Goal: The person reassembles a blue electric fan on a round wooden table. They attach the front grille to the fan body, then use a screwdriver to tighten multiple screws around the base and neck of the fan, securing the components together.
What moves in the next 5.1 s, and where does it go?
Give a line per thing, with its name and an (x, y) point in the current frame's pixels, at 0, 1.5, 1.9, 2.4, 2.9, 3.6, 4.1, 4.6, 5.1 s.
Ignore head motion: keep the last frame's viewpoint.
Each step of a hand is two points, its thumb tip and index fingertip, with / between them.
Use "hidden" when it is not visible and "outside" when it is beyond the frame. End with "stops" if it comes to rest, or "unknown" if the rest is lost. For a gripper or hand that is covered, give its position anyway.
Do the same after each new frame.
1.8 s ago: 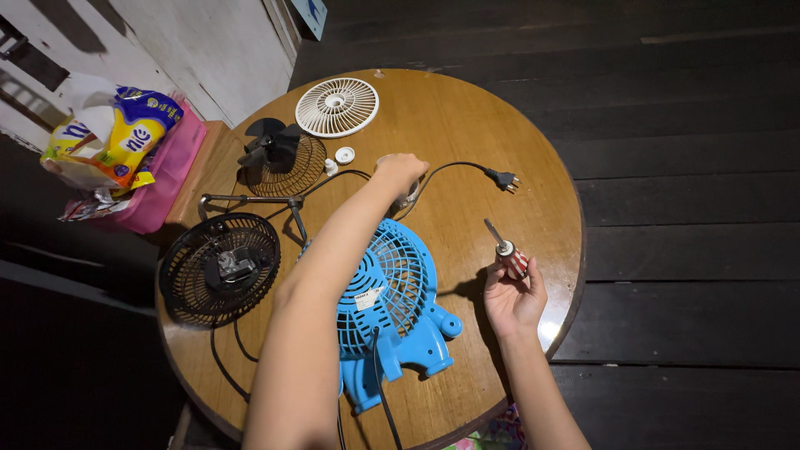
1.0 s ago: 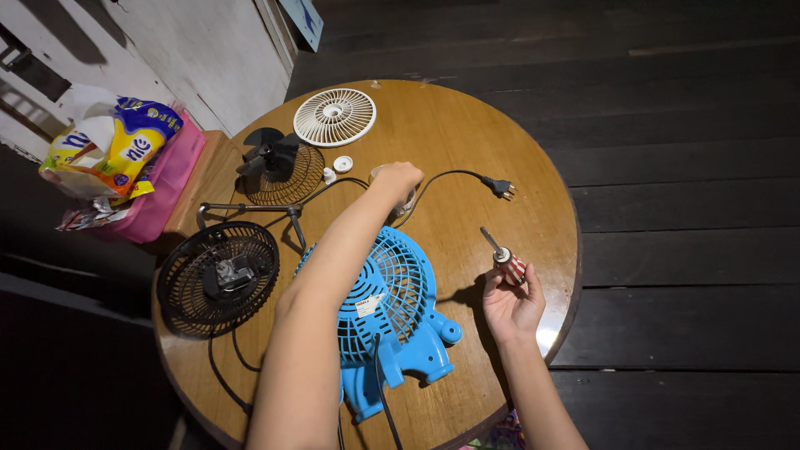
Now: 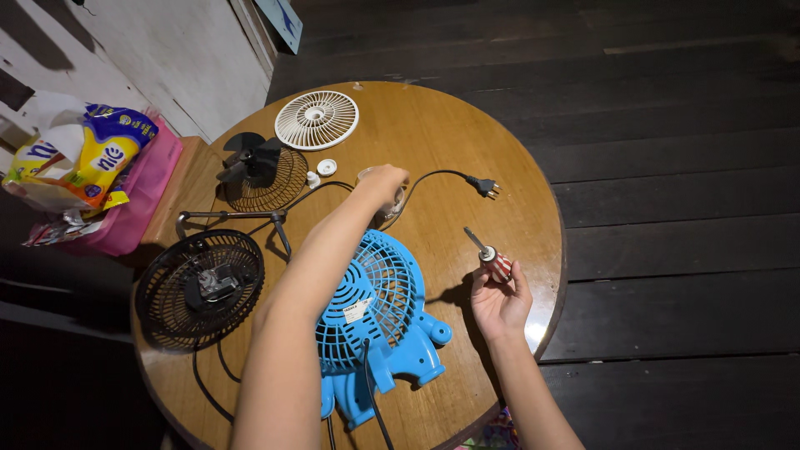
red and white flag-pattern screwdriver: (491, 257) (471, 330) (425, 374) (426, 372) (426, 375) (420, 374) (491, 368) (465, 406) (367, 387)
small metal screw: hidden hidden (317, 389) (317, 388) (313, 394) (327, 395) (380, 377) (364, 411) (296, 397)
left hand: (386, 207)/(404, 183) (307, 386)/(304, 378) (316, 397)/(311, 388) (311, 392)/(306, 385) (310, 400)/(303, 396) (304, 424)/(251, 405) (329, 413)/(296, 369) (331, 413)/(306, 373) (334, 415)/(310, 375)
right hand: (517, 263)/(502, 258) (519, 337)/(518, 317) (476, 378)/(488, 354) (473, 375)/(489, 352) (472, 378)/(488, 354) (465, 366)/(478, 348) (545, 361)/(564, 327) (474, 378)/(498, 343) (372, 393)/(391, 358)

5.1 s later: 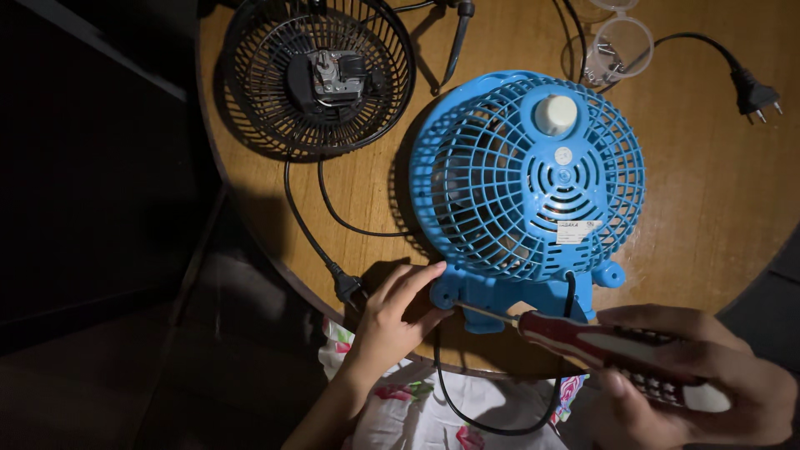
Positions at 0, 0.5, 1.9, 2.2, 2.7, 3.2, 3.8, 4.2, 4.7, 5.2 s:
red and white flag-pattern screwdriver: (588, 344) (534, 345) hidden hidden (475, 366) (468, 363) (460, 360) (466, 343) (475, 352) (488, 366)
left hand: (448, 311)/(441, 263) (451, 314)/(442, 265) (450, 308)/(420, 252) (449, 290)/(429, 241) (447, 295)/(444, 241) (453, 297)/(439, 247) (445, 294)/(437, 248) (445, 289)/(445, 249) (435, 291)/(441, 247) (458, 310)/(420, 231)
right hand: (597, 355)/(658, 332) (520, 358)/(530, 331) (445, 351)/(521, 325) (474, 410)/(460, 339) (459, 394)/(503, 318) (463, 352)/(495, 296) (477, 395)/(460, 311) (486, 376)/(504, 319) (491, 381)/(484, 327) (507, 403)/(490, 361)

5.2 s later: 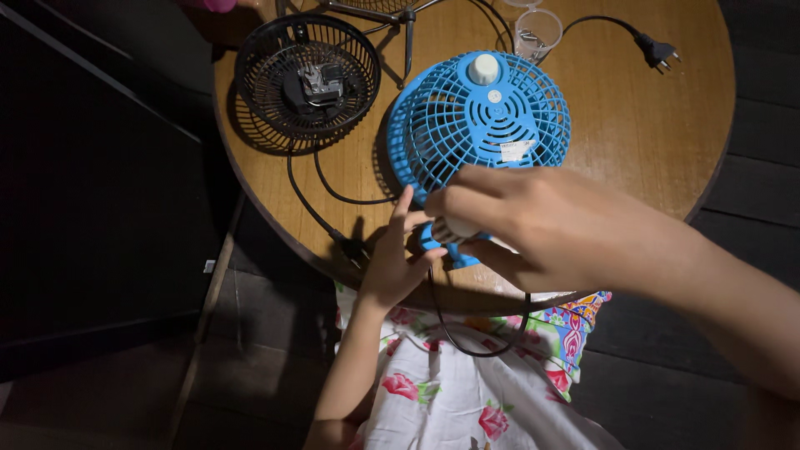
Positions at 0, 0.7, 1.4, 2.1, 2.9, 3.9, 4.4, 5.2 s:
red and white flag-pattern screwdriver: (451, 229) (662, 108) (638, 135) (630, 142) (624, 139) stops
left hand: (446, 251)/(405, 187) (440, 246)/(415, 202) (437, 246)/(406, 187) (553, 23)/outside (507, 56)/outside (604, 32)/(592, 1) (603, 37)/outside (616, 39)/outside
right hand: (471, 258)/(451, 221) (719, 142)/(724, 125) (672, 173)/(661, 156) (664, 180)/(652, 170) (661, 178)/(647, 169) (653, 173)/(639, 164) (653, 173)/(643, 166) (658, 174)/(654, 164)

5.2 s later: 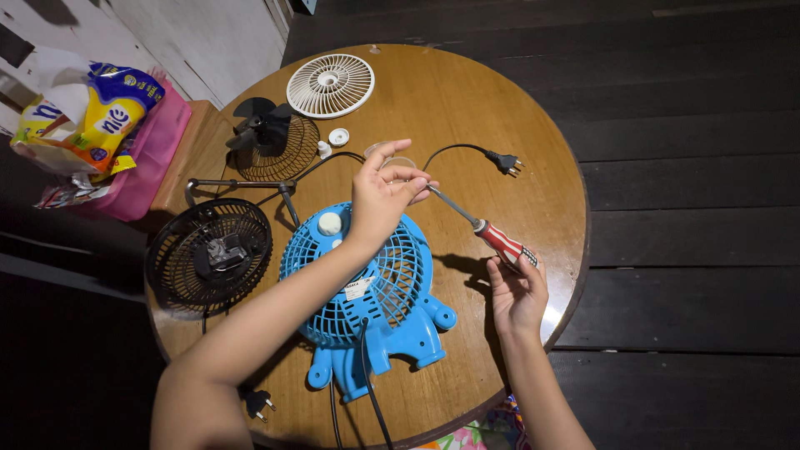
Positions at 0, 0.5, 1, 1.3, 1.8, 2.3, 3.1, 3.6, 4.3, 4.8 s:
red and white flag-pattern screwdriver: (488, 233) (495, 237) (493, 250) (501, 250) (534, 217) (485, 189) (440, 187) (414, 192) (419, 228) (423, 225)
blue electric fan: (362, 294) (362, 294) (362, 294) (362, 294) (359, 289) (356, 277) (355, 272) (353, 277) (346, 299) (342, 302)
small metal screw: (428, 185) (443, 197) (424, 232) (441, 231) (437, 226) (421, 228) hidden hidden hidden hidden
left hand: (421, 180)/(409, 142) (434, 197)/(428, 159) (423, 240)/(415, 178) (430, 256)/(408, 175) (403, 292)/(396, 228) (396, 287)/(388, 228) (392, 284)/(386, 224) (396, 287)/(380, 226) (393, 293)/(377, 244) (397, 284)/(386, 242)
right hand: (525, 259)/(524, 249) (538, 254)/(516, 251) (536, 255)/(519, 249) (542, 254)/(525, 250) (578, 209)/(614, 190) (479, 183)/(515, 148) (426, 204)/(446, 152) (409, 203)/(405, 164) (401, 199)/(424, 180) (404, 183)/(434, 185)

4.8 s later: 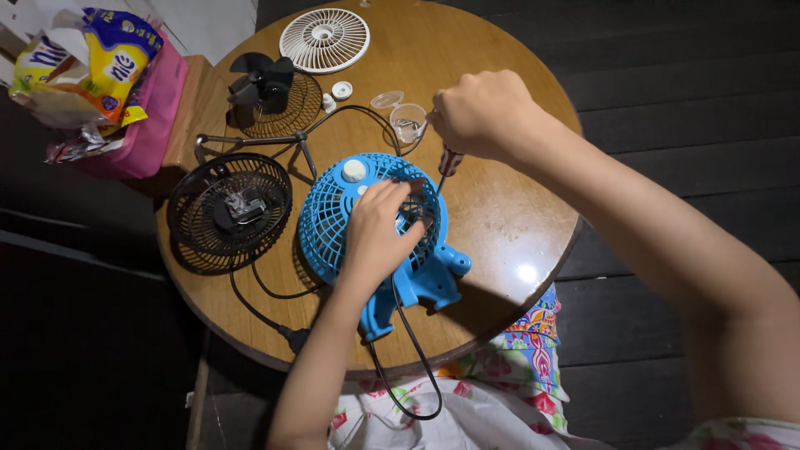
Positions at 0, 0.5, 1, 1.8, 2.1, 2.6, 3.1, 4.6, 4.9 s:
red and white flag-pattern screwdriver: (449, 161) (444, 147) (441, 134) (445, 135) (440, 137) (440, 136) (439, 135) (533, 106) (530, 125)
left hand: (428, 220)/(415, 179) (454, 164)/(432, 101) (445, 170)/(424, 102) (450, 177)/(412, 97) (446, 167)/(421, 101) (449, 171)/(420, 100) (450, 170)/(429, 101) (409, 114)/(396, 84) (445, 139)/(420, 91)
right hand: (430, 119)/(457, 121) (448, 140)/(432, 122) (429, 153)/(432, 113) (426, 151)/(458, 127) (436, 151)/(433, 117) (420, 154)/(439, 121) (433, 156)/(438, 117) (575, 106)/(559, 109) (565, 133)/(554, 131)

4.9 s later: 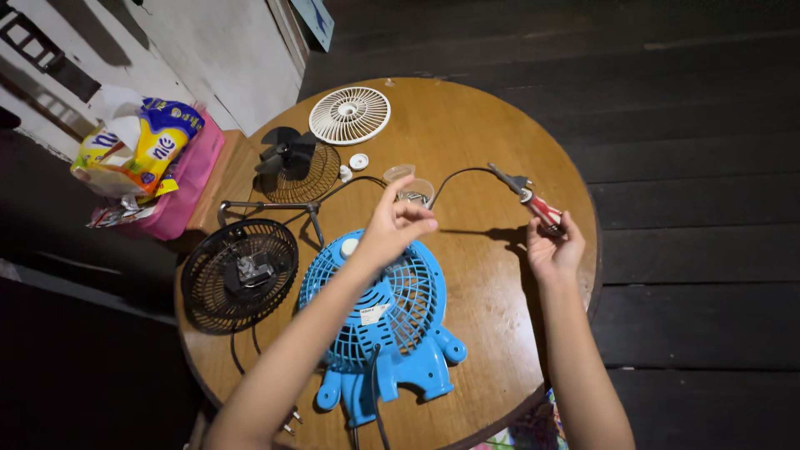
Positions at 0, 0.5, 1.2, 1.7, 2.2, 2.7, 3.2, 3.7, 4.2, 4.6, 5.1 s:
red and white flag-pattern screwdriver: (532, 202) (524, 199) (521, 200) (520, 200) (519, 200) (517, 199) (508, 188) stops
left hand: (432, 224)/(414, 176) (419, 192)/(438, 141) (421, 184)/(430, 144) (420, 187)/(434, 153) (425, 177)/(436, 159) (427, 151)/(430, 121) (442, 138)/(440, 111) (445, 146)/(446, 117) (445, 144)/(443, 117) (446, 145)/(444, 118) (449, 144)/(444, 107)
right hand: (567, 213)/(556, 210) (566, 210)/(556, 210) (565, 209)/(556, 209) (566, 208)/(553, 209) (563, 207)/(553, 209) (562, 207)/(551, 206) (551, 203)/(548, 202) stops

